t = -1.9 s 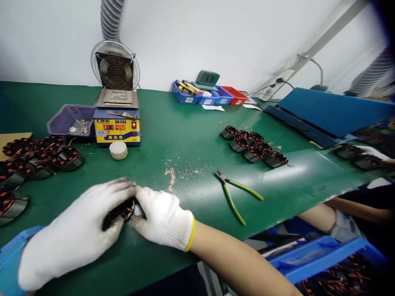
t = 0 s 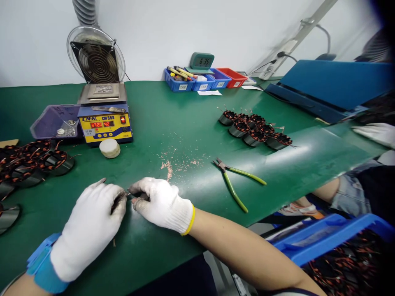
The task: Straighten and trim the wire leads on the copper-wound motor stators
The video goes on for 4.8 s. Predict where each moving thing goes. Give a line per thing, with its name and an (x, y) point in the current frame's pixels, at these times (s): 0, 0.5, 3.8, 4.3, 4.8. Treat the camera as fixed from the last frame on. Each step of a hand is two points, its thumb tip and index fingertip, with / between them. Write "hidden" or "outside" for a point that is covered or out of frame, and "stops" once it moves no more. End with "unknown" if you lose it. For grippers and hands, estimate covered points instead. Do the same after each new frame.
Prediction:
right hand: (134, 202)/(129, 191) (133, 210)/(125, 180) unknown

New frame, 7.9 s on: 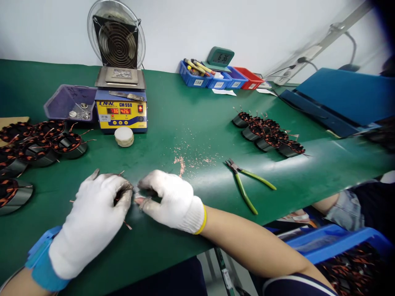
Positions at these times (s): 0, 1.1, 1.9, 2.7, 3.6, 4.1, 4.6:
copper-wound motor stator: (120, 196) (123, 200) (121, 198) (120, 199) (114, 210) (121, 197) (123, 194)
left hand: (128, 189)/(127, 195) (130, 192)/(127, 202) (128, 192)/(127, 200) (127, 192)/(126, 199) (118, 207)/(128, 204) (128, 192)/(129, 196) (130, 188)/(126, 197)
right hand: (138, 195)/(138, 186) (139, 196)/(135, 186) (137, 193)/(136, 195) (138, 197)/(137, 203) (126, 220)/(129, 210) (137, 196)/(134, 193) (136, 192)/(137, 193)

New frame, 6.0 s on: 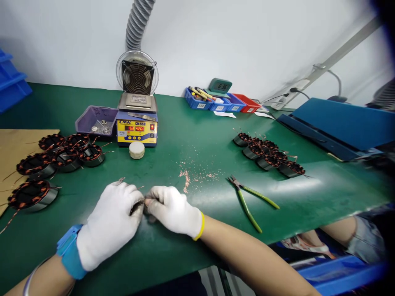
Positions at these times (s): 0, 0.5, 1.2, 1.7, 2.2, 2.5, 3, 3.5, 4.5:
green-handled cutting pliers: (246, 195) (246, 195) (246, 195) (246, 195) (246, 195) (243, 195) (245, 193) (219, 210) (157, 227)
left hand: (140, 202)/(139, 211) (139, 202)/(138, 213) (140, 205)/(141, 212) (143, 211)/(139, 213) (136, 207)/(138, 210) (136, 201)/(138, 205) (146, 199)/(141, 207) (140, 202)/(139, 200) (141, 202)/(141, 204)
right hand: (147, 204)/(145, 207) (148, 207)/(145, 205) (150, 206)/(146, 214) (151, 209)/(148, 212) (224, 177)/(232, 165) (250, 219)/(265, 194) (253, 207)/(258, 202) (219, 228)/(203, 197) (155, 260)/(147, 240)

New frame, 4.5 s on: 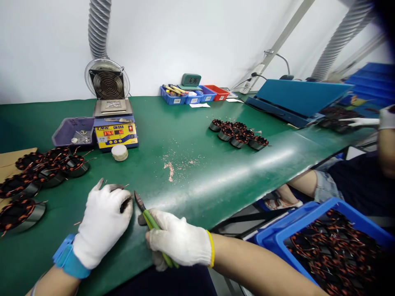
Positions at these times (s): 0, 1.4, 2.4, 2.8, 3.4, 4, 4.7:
copper-wound motor stator: (124, 205) (110, 207) (117, 209) (116, 209) (111, 226) (120, 207) (121, 207)
green-handled cutting pliers: (149, 218) (151, 208) (142, 208) (142, 209) (159, 201) (165, 211) (148, 223)
left hand: (129, 198)/(131, 201) (117, 192)/(115, 180) (121, 191)/(123, 196) (120, 191)/(122, 194) (116, 213)/(116, 195) (128, 203)/(131, 204) (129, 202)/(130, 207)
right hand: (149, 244)/(141, 230) (147, 223)/(141, 211) (139, 223)/(136, 216) (144, 224)/(138, 216) (153, 219)/(149, 203) (168, 235)/(158, 235) (145, 243)/(135, 225)

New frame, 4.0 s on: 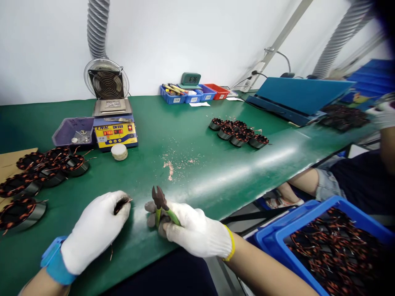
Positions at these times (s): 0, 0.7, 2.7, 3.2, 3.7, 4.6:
copper-wound motor stator: (120, 206) (122, 206) (157, 176) (77, 188) stops
green-handled cutting pliers: (164, 210) (148, 221) (172, 197) stops
right hand: (167, 233)/(157, 233) (144, 241)/(135, 223) (164, 189)/(164, 177) (183, 166)/(181, 153) (231, 158)/(237, 153) (196, 155)/(202, 144)

